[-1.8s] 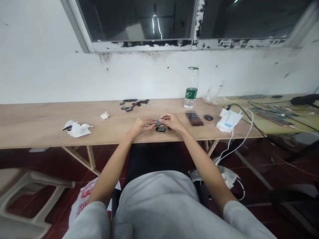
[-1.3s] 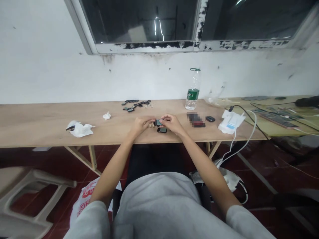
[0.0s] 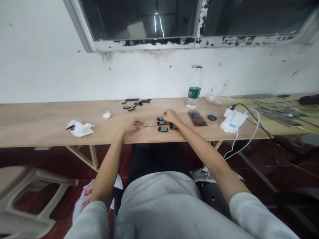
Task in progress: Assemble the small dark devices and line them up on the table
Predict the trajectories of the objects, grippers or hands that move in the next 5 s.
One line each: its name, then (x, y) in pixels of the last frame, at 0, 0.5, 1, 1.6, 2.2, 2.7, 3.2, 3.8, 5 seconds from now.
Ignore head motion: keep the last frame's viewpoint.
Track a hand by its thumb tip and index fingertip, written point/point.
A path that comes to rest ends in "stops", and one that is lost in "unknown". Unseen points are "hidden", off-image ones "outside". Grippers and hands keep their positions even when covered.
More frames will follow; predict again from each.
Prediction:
small dark device: (173, 127) (173, 127) (173, 127) (173, 127) (174, 126) (175, 127) (174, 128) (166, 120) (164, 121)
small beige part: hidden hidden (146, 124) (144, 125) (142, 124) (142, 122) (154, 122) (158, 122) (160, 121)
left hand: (143, 128)/(144, 125) (147, 127)/(147, 125) (148, 124)/(147, 124) (146, 121)/(145, 123) (145, 127)/(143, 124) (143, 123)/(142, 122) (156, 124)/(155, 123) (161, 125)/(161, 123) (160, 123)/(161, 121)
right hand: (163, 116)/(163, 116) (177, 119)/(175, 120) (179, 122)/(176, 122) (180, 121)/(178, 118) (173, 124)/(174, 124) (174, 127)/(174, 126) (177, 131)/(177, 126) (167, 121)/(165, 119) (163, 122)/(162, 120)

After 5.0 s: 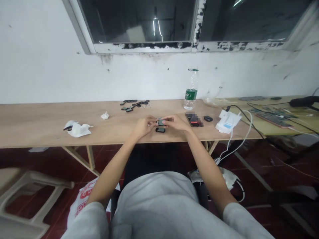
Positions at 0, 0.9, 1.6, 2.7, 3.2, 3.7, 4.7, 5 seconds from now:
small dark device: (160, 129) (160, 129) (160, 129) (160, 129) (160, 130) (160, 130) (160, 120) (160, 119)
small dark device: (162, 122) (161, 123) (169, 125) hidden hidden hidden hidden hidden
small beige part: hidden hidden hidden hidden hidden (143, 124) (154, 119) hidden
left hand: (158, 124)/(159, 122) (161, 126)/(157, 123) (144, 127)/(143, 122) (146, 127)/(145, 127) (147, 126)/(144, 125) (145, 125)/(144, 125) (156, 120)/(159, 116) (154, 119)/(157, 116)
right hand: (161, 123)/(159, 121) (162, 124)/(160, 122) (171, 124)/(170, 124) (156, 123)/(155, 125) (155, 127)/(155, 128) (160, 130)/(159, 129) (159, 120)/(158, 118) (159, 119)/(158, 118)

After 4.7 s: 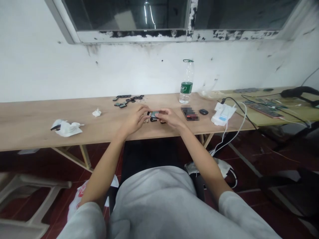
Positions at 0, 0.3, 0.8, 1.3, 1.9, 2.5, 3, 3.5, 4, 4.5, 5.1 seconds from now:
small dark device: (154, 115) (154, 114) (153, 116) (154, 115) (152, 118) (156, 115) (154, 122) (155, 124) stops
left hand: (150, 115)/(153, 112) (148, 114)/(151, 111) (149, 116)/(151, 114) (150, 115)/(151, 112) (150, 121)/(149, 116) (201, 180)/(205, 160) (197, 175)/(202, 162) (194, 171)/(199, 164) (200, 181)/(210, 173) (201, 187)/(209, 166) (200, 179)/(206, 161)
right hand: (153, 115)/(152, 114) (153, 114)/(152, 113) (152, 115)/(150, 114) (153, 114)/(152, 114) (152, 118)/(149, 116) (156, 115)/(156, 115) (154, 122)/(152, 121) (155, 122)/(156, 123) (168, 122)/(164, 121) (163, 122)/(159, 123) (159, 123)/(153, 122)

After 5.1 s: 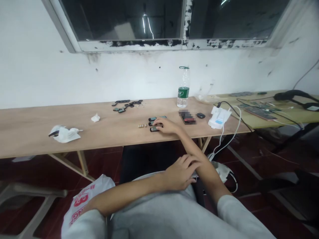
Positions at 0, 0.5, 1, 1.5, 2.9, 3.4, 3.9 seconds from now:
small dark device: hidden (162, 122) (167, 123) (167, 121) (154, 121) (166, 121) hidden
small beige part: (140, 126) (140, 126) hidden hidden (151, 122) hidden hidden
left hand: (199, 183)/(205, 165) (177, 145)/(181, 134) (147, 127)/(147, 124) (147, 124)/(148, 124) (154, 123)/(152, 118) (188, 163)/(197, 158) (190, 176)/(206, 166)
right hand: (157, 127)/(152, 126) (169, 122)/(163, 122) (169, 122)/(167, 120) (169, 120)/(169, 118) (155, 120)/(154, 119) (166, 118)/(167, 119) unknown

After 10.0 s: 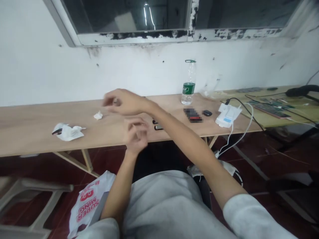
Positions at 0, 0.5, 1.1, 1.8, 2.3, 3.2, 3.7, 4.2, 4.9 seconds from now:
small dark device: hidden hidden hidden hidden hidden (167, 116) (169, 112) (164, 116) (160, 119)
right hand: (110, 111)/(107, 112) (158, 121)/(155, 121) (157, 119)/(158, 119) (157, 119)/(160, 120) (159, 117)/(159, 118) (167, 116)/(167, 117) (168, 110)/(170, 110) (165, 117)/(164, 115) (159, 119)/(158, 117)

